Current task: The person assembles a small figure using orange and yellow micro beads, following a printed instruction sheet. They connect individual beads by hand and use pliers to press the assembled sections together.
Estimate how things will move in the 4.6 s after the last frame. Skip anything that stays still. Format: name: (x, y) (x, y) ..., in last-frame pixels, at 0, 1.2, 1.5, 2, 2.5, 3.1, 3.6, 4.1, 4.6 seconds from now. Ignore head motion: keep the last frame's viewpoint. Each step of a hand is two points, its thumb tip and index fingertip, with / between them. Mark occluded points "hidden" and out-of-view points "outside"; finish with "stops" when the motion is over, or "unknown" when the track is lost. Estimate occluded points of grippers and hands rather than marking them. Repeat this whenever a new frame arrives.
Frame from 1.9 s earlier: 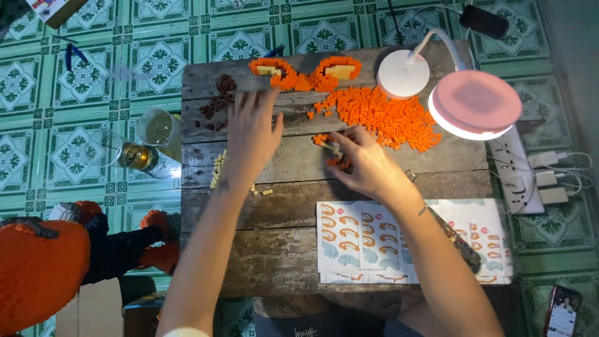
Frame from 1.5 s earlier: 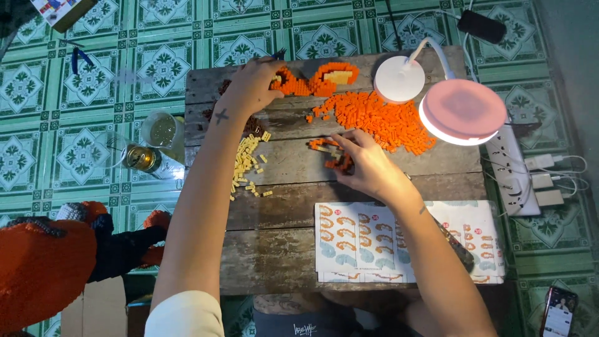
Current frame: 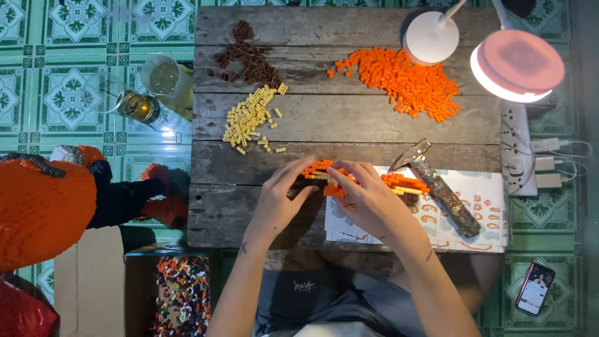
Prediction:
orange brick fox ears assembly: (376, 183) (375, 181) (359, 184) (361, 185) stops
small hammer: (440, 190) (440, 190) (440, 190) (436, 187) (433, 182) (332, 189) (334, 188) (341, 190) (336, 189)
left hand: (314, 186)/(317, 154) (312, 177)/(316, 162) (311, 177)/(315, 161) (307, 183)/(307, 163) (308, 181)/(305, 161) (313, 177)/(301, 150) (310, 176)/(307, 161) (306, 177)/(308, 163) (309, 176)/(306, 156)
right hand: (337, 199)/(323, 168) (337, 201)/(324, 169) (358, 205)/(351, 175) (437, 210)/(446, 183) (430, 210)/(446, 177) (350, 216)/(334, 189) (351, 217)/(336, 189) (360, 218)/(348, 190) (353, 218)/(341, 190)

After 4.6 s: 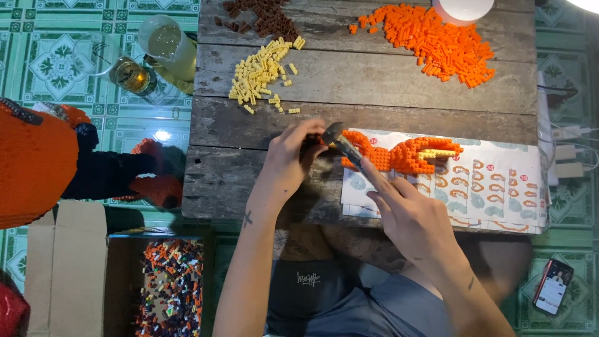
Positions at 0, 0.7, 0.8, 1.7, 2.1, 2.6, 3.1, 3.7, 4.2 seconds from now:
small hammer: (357, 158) (366, 152) (362, 152) (381, 150) (392, 150) (400, 154) (400, 155) (402, 162) (403, 166)
right hand: (375, 194)/(364, 156) (381, 188)/(370, 153) (380, 187)/(370, 156) (396, 186)/(389, 149) (402, 185)/(399, 145) (407, 190)/(411, 157) (409, 193)/(411, 158) (409, 200)/(414, 167) (412, 204)/(413, 171)

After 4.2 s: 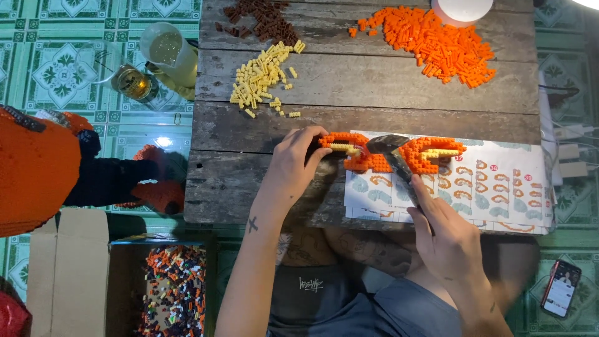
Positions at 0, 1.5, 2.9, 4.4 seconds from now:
small hammer: (403, 172) (388, 188) (387, 175) (386, 170)
right hand: (414, 211)/(414, 177) (407, 227)/(400, 194) (403, 213)/(398, 177) (398, 206)/(393, 173)

